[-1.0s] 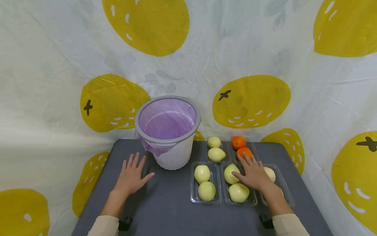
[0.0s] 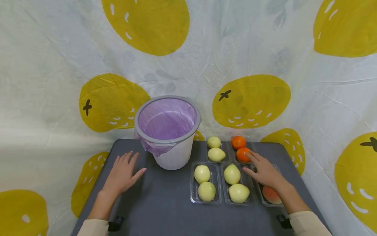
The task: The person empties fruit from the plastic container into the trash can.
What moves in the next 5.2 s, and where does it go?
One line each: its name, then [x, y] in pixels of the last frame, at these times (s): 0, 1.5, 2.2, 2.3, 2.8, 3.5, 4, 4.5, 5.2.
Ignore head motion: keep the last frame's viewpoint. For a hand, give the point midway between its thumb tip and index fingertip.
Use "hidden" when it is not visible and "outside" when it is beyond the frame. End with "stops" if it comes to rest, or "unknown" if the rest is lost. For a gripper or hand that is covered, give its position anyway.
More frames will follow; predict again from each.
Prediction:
clear plastic tray: [272, 186] [272, 186] [272, 186] [272, 186] [272, 186] [271, 184] [272, 184] [272, 184] [275, 175]
pale peach: [267, 174] [267, 174] [267, 174] [267, 174] [267, 174] [265, 174] [266, 175] [266, 175] [268, 166]
red-pink peach: [272, 195] [272, 195] [272, 195] [272, 195] [272, 195] [272, 192] [273, 193] [273, 192] [274, 183]
left hand: [144, 162] [137, 124] [142, 111] [142, 110] [140, 112] stops
right hand: [250, 162] [284, 161] [287, 172] [287, 174] [285, 179] [285, 181] [287, 182] [289, 181] [289, 174]

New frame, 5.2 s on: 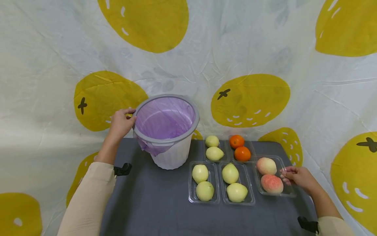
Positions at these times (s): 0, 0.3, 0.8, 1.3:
clear plastic tray: [273, 176] [270, 170] [260, 160] [251, 153]
pale peach: [266, 167] [263, 161] [252, 152] [243, 143]
red-pink peach: [272, 184] [269, 179] [259, 169] [249, 160]
right hand: [287, 174] [284, 168] [272, 157] [263, 148]

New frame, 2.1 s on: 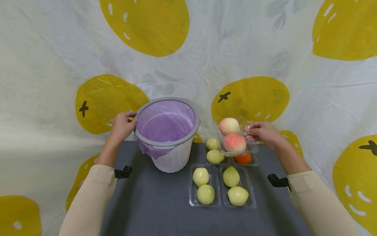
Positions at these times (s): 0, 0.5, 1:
clear plastic tray: [237, 136] [228, 121] [215, 110]
pale peach: [229, 127] [222, 113] [209, 102]
red-pink peach: [234, 144] [226, 129] [212, 117]
right hand: [249, 131] [242, 117] [229, 106]

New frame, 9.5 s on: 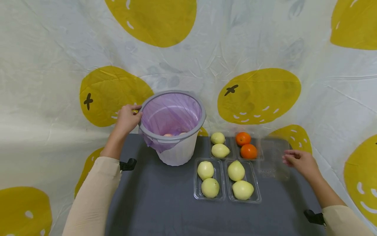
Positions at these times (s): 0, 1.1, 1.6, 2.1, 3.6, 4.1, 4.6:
clear plastic tray: [274, 157] [286, 179] [286, 181] stops
right hand: [289, 154] [303, 175] unknown

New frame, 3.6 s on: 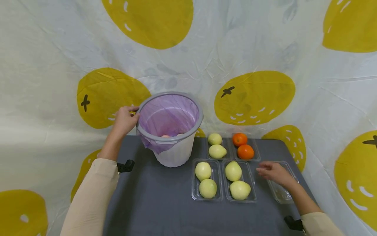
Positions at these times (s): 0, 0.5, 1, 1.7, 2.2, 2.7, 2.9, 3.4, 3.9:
clear plastic tray: [239, 182] [239, 182] [239, 182] [240, 182] [241, 181] [243, 182] [244, 180] [243, 171] hidden
pale yellow lemon: [233, 171] [233, 171] [233, 171] [234, 172] [234, 172] [236, 172] [236, 170] [236, 162] hidden
pale yellow lemon: [240, 190] [240, 190] [240, 190] [241, 191] [242, 190] [244, 191] [244, 189] [243, 181] hidden
right hand: [263, 168] [256, 175] [254, 178] [254, 179] [254, 178] [256, 178] [257, 177] [257, 168] unknown

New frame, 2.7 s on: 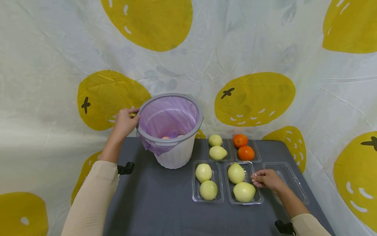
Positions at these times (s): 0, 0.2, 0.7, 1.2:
clear plastic tray: [243, 183] [244, 182] [244, 173] hidden
pale yellow lemon: [236, 173] [236, 172] [236, 163] hidden
pale yellow lemon: [244, 192] [244, 191] [244, 182] hidden
right hand: [257, 180] [257, 178] [257, 169] unknown

